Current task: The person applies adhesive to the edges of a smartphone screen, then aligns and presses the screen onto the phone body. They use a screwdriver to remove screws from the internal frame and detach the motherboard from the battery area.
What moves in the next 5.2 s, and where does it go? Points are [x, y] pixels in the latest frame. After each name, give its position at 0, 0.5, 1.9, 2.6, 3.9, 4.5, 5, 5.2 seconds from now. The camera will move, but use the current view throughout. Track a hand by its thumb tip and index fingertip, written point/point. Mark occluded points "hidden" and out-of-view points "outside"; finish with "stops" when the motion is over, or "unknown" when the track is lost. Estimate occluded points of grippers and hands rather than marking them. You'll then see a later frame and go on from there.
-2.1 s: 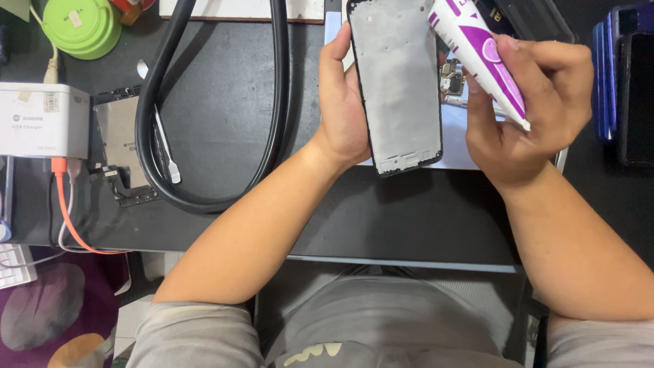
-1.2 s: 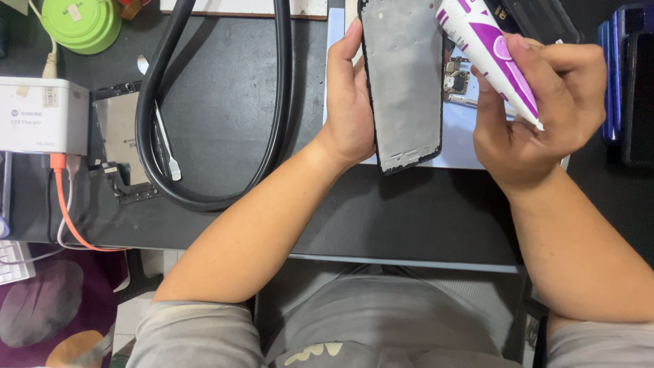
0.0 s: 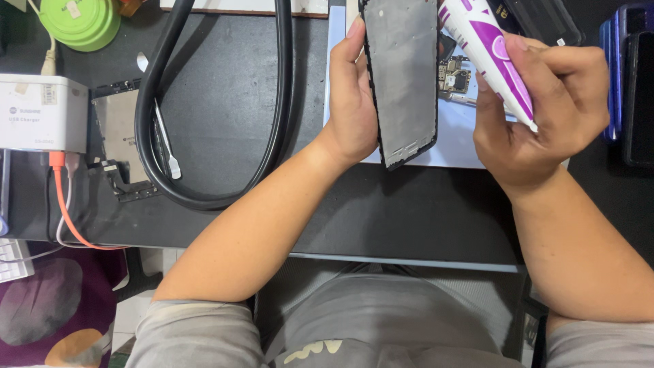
black phone frame with grey metal plate: [402, 75] [401, 72] [397, 70] [393, 66] [386, 61] [381, 59] [377, 58] [376, 57]
white and purple glue tube: [488, 57] [486, 61] [480, 66] [474, 71] [467, 74] [464, 74] [459, 76] [457, 76]
left hand: [354, 26]/[429, 37] [354, 29]/[421, 30] [348, 25]/[410, 20] [342, 22]/[400, 20] [329, 14]/[409, 18] [319, 13]/[403, 12] [315, 11]/[396, 10] [312, 11]/[392, 10]
right hand: [486, 74]/[506, 42] [483, 76]/[505, 44] [479, 81]/[497, 54] [470, 84]/[493, 57] [465, 89]/[484, 63] [459, 83]/[479, 61] [456, 91]/[475, 65] [455, 91]/[473, 67]

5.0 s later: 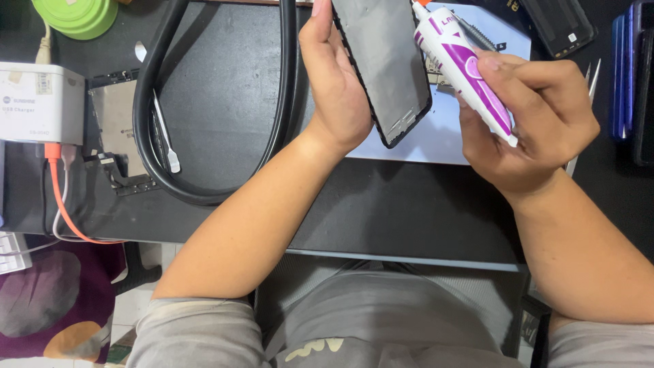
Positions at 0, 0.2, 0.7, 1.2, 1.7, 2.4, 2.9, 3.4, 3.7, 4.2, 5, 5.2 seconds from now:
black phone frame with grey metal plate: [381, 53] [380, 52] [376, 50] [369, 49] [362, 45] [354, 40] [349, 36] [343, 34] [341, 33] [336, 31] [332, 28] [330, 27]
white and purple glue tube: [465, 73] [464, 73] [461, 74] [458, 77] [456, 81] [454, 82] stops
left hand: [319, 3]/[401, 3] [315, 3]/[398, 3] [312, 6]/[391, 7] [302, 5]/[388, 4] [290, 7]/[370, 2] [277, 9]/outside [276, 8]/[343, 4] [271, 8]/outside [266, 8]/outside [263, 10]/[320, 4] [256, 11]/outside [253, 8]/[314, 1]
right hand: [461, 87]/[482, 61] [461, 88]/[480, 63] [454, 87]/[475, 68] [453, 91]/[471, 70] [449, 89]/[468, 73] [449, 94]/[463, 71] [451, 90]/[465, 74] [446, 90]/[463, 75] stops

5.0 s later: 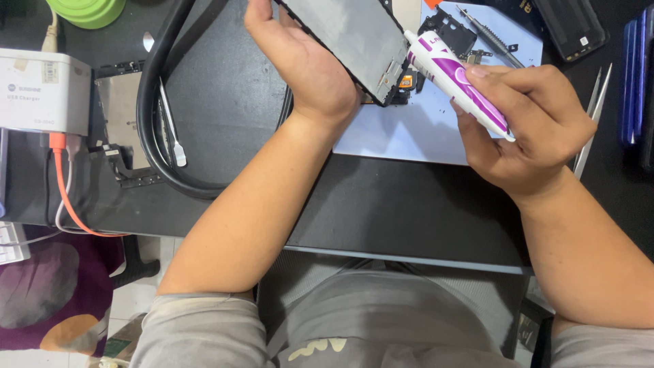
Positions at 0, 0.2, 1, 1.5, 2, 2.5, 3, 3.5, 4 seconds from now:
black phone frame with grey metal plate: [340, 22] [339, 22] [332, 18] [329, 17] [327, 15] [359, 18] [434, 46] [411, 38] [360, 34]
white and purple glue tube: [460, 82] [459, 82] [461, 82] [461, 82] [463, 87] [579, 8] outside outside outside
left hand: [264, 3]/outside [262, 1]/outside outside [247, 0]/outside [242, 1]/outside outside outside outside outside
right hand: [451, 88]/[471, 70] [452, 88]/[472, 70] [452, 90]/[473, 72] [455, 89]/[474, 70] [458, 91]/[477, 74] [588, 36]/[617, 14] [497, 40]/[532, 25] outside/[609, 0] [541, 22]/[550, 9]

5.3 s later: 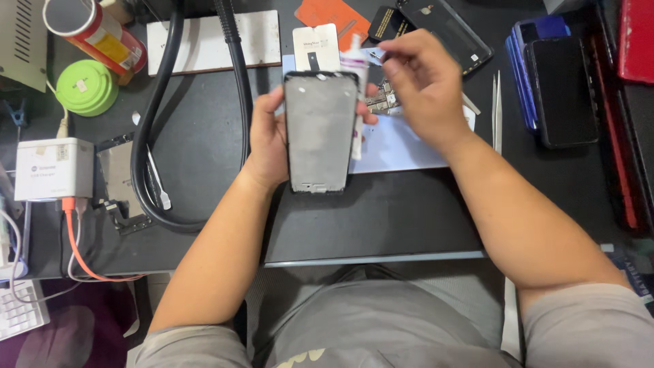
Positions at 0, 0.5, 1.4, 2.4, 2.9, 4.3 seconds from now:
black phone frame with grey metal plate: [320, 131] [333, 148] [335, 148] [334, 147] [335, 149] [329, 134]
white and purple glue tube: [358, 102] [373, 120] [376, 118] [377, 117] [378, 119] [396, 83]
small black glue cap: [385, 55] [405, 56] [406, 59] [392, 81] hidden hidden
left hand: [278, 82]/[359, 84] [310, 99]/[377, 104] [313, 99]/[379, 107] [306, 98]/[378, 111] [307, 99]/[377, 110] [287, 86]/[363, 88]
right hand: [385, 67]/[385, 51] [414, 45]/[413, 39] [412, 48]/[416, 43] [398, 70]/[394, 42] [399, 74]/[385, 80] [427, 50]/[391, 55]

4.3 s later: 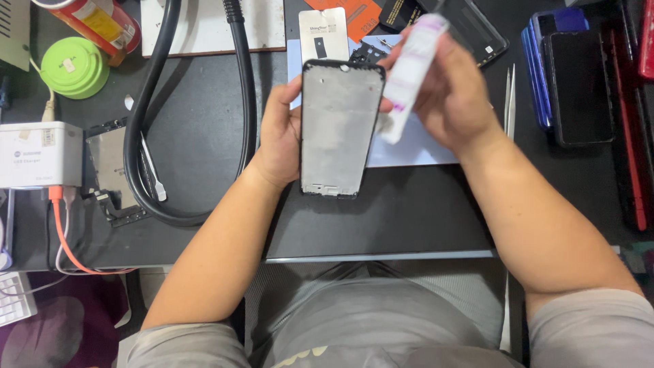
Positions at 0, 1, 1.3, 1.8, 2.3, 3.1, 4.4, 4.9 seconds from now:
black phone frame with grey metal plate: [338, 128] [284, 85] [284, 85] [281, 83] [275, 82] [261, 79] [221, 60] [231, 64]
white and purple glue tube: [411, 74] [487, 95] [486, 97] [480, 130] [437, 129] stops
replacement phone screen with flex cable: [324, 39] [324, 39] [324, 39] [324, 39] [324, 39] [324, 39] [324, 39] [296, 29]
left hand: [295, 74]/[376, 79] [217, 52]/[287, 19] [219, 53]/[291, 23] [217, 55]/[286, 20] [207, 58]/[277, 18] [188, 57]/[256, 15] [135, 49]/outside [149, 53]/outside
right hand: [449, 39]/[408, 42] [474, 83]/[494, 75] [475, 87]/[489, 72] [460, 84]/[481, 69] [420, 172]/[428, 173] [447, 24]/[450, 32] [355, 56]/[373, 21] [284, 58]/outside

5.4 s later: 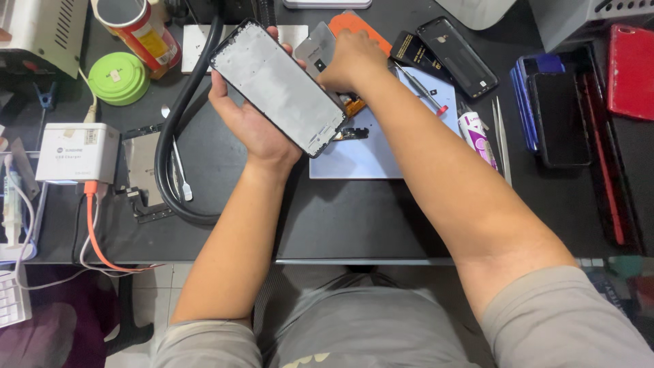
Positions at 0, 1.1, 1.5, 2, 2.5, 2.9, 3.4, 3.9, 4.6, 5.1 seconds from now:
black phone frame with grey metal plate: [279, 88] [332, 100] [341, 105] [335, 97] [336, 98] [335, 97] [337, 97] [345, 102] stops
replacement phone screen with flex cable: [322, 56] [481, 55] [429, 91] [406, 115] [402, 125] [435, 89] [448, 85] [429, 92] [422, 104] [421, 107]
left hand: [212, 73]/[272, 31] [283, 72]/[322, 54] [303, 88]/[332, 60] [296, 91]/[314, 57] [302, 96]/[316, 59] [299, 93]/[313, 58] [303, 100]/[313, 60] [325, 116]/[323, 66] [327, 122]/[324, 67] [331, 125]/[328, 69]
right hand: [323, 86]/[344, 54] [481, 82]/[491, 48] [423, 123]/[457, 69] [407, 144]/[442, 79] [397, 152]/[437, 82] [438, 110]/[443, 70] [411, 123]/[444, 79] [399, 135]/[433, 88] stops

